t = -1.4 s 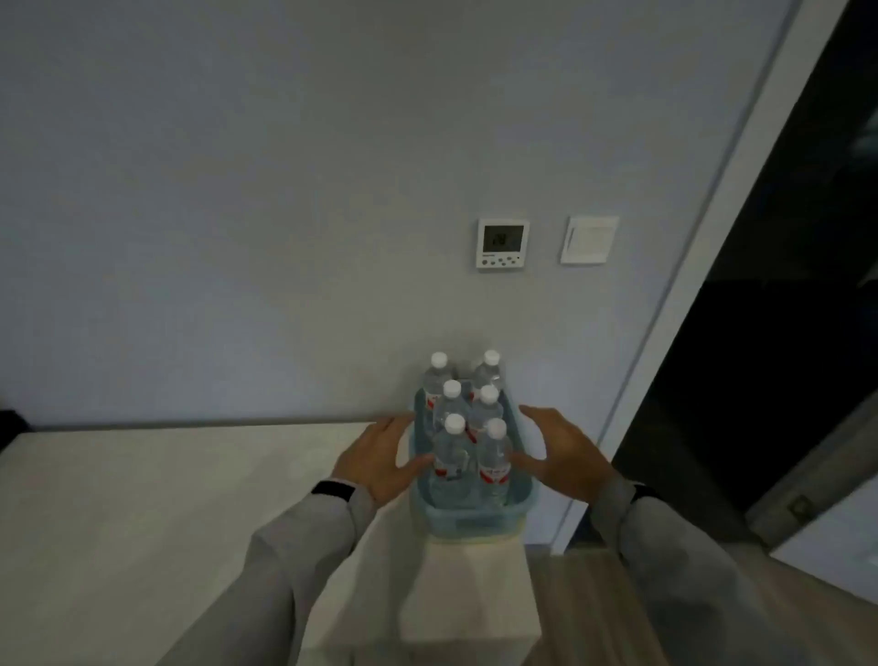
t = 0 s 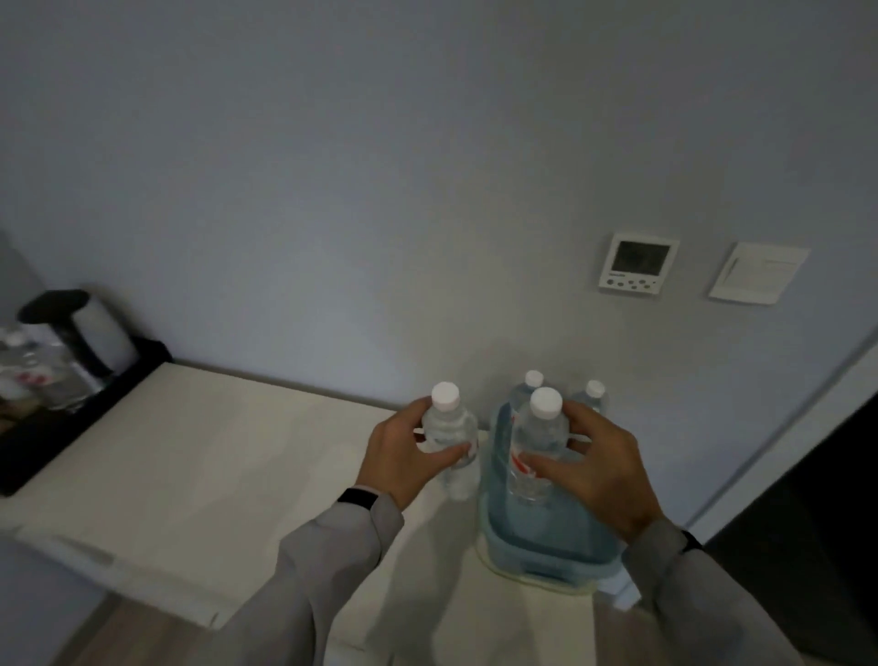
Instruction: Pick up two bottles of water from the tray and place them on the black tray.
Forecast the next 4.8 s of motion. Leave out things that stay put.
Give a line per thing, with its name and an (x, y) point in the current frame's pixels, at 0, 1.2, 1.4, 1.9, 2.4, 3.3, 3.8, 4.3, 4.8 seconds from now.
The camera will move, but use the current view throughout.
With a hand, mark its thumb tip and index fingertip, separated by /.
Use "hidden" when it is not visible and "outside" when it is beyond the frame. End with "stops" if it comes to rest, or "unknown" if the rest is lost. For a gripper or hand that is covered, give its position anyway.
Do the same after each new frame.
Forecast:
clear water bottle with white cap and red label: (451, 439) outside outside outside outside outside stops
clear water bottle with white cap and red label: (536, 448) outside outside outside outside outside outside outside outside
left hand: (468, 450)/(445, 405) outside outside outside outside outside outside stops
right hand: (523, 461)/(541, 406) outside outside outside outside outside/(6, 364) outside/(9, 372) outside/(3, 370) outside

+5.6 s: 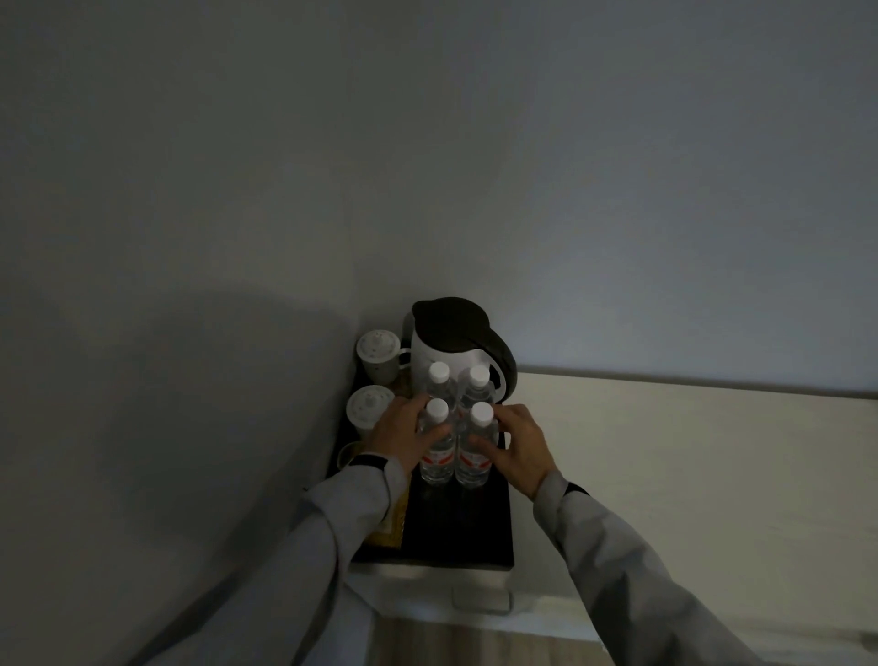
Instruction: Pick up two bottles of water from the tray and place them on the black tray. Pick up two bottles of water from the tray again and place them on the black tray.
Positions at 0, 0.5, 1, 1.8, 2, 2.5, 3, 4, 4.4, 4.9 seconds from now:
left hand: (451, 425)/(438, 407) (450, 424)/(439, 406) (449, 425)/(437, 409) (448, 426)/(438, 405) (449, 427)/(438, 405) (446, 426)/(433, 404) (441, 430)/(433, 402) (727, 385)/(717, 272) outside outside
right hand: (472, 439)/(476, 409) (476, 437)/(479, 407) (474, 438)/(476, 409) (471, 436)/(475, 408) (473, 438)/(477, 408) (473, 435)/(479, 408) (477, 431)/(483, 406) outside outside outside

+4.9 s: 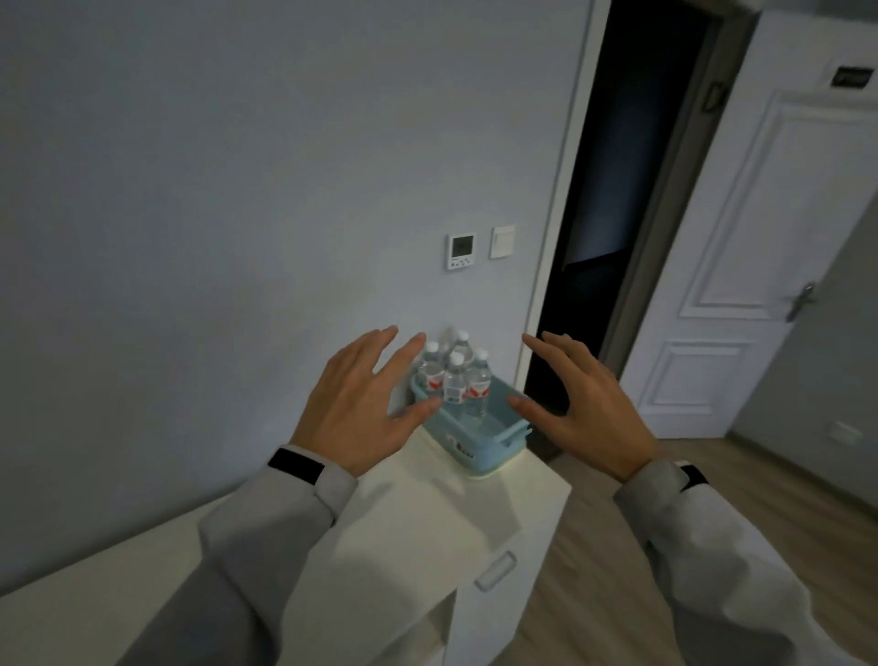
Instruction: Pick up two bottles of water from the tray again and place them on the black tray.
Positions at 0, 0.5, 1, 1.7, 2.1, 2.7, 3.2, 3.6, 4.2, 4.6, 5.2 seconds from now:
clear water bottle with white cap and red label: (454, 383) (454, 383) (454, 383) (457, 381) (458, 366) (392, 395) outside outside outside outside outside
clear water bottle with white cap and red label: (477, 383) (477, 383) (477, 383) (481, 375) (488, 353) (455, 354) (271, 542) outside outside outside outside
left hand: (435, 400)/(417, 337) (491, 342)/(469, 317) (480, 375)/(456, 359) (479, 369)/(452, 364) (480, 355)/(453, 345) (422, 383)/(386, 366) outside outside outside outside outside
right hand: (514, 394)/(529, 333) (544, 334)/(548, 298) (510, 359)/(501, 340) (484, 377)/(476, 359) (492, 353)/(483, 336) (461, 359)/(452, 327) (271, 566)/(244, 502) outside outside outside outside

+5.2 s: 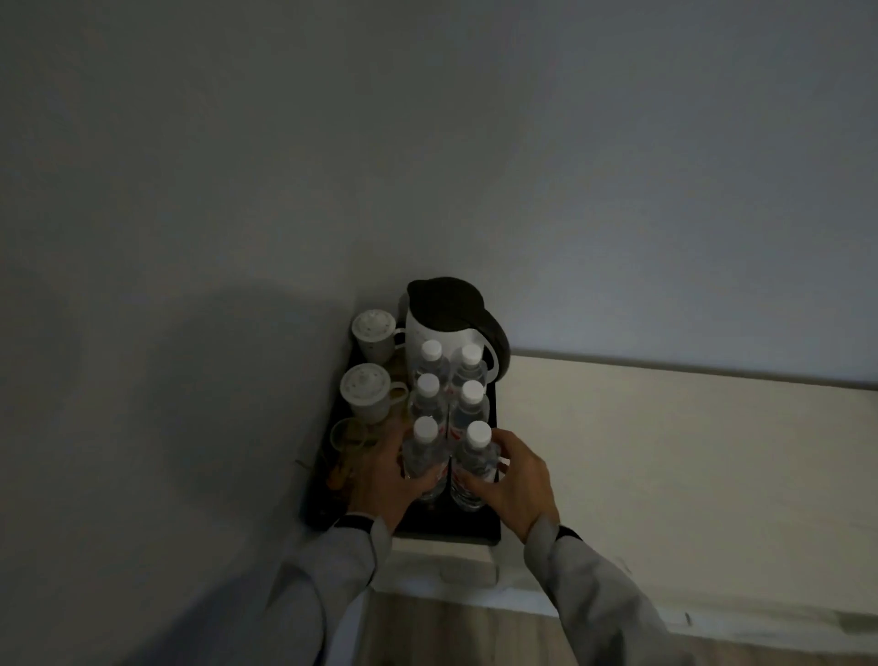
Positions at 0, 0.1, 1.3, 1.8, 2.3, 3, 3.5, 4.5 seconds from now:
left hand: (446, 465)/(424, 416) (445, 463)/(424, 415) (429, 457)/(421, 415) (429, 455)/(422, 420) (429, 456)/(420, 418) (427, 455)/(420, 417) (424, 454)/(425, 414) (422, 448)/(421, 414)

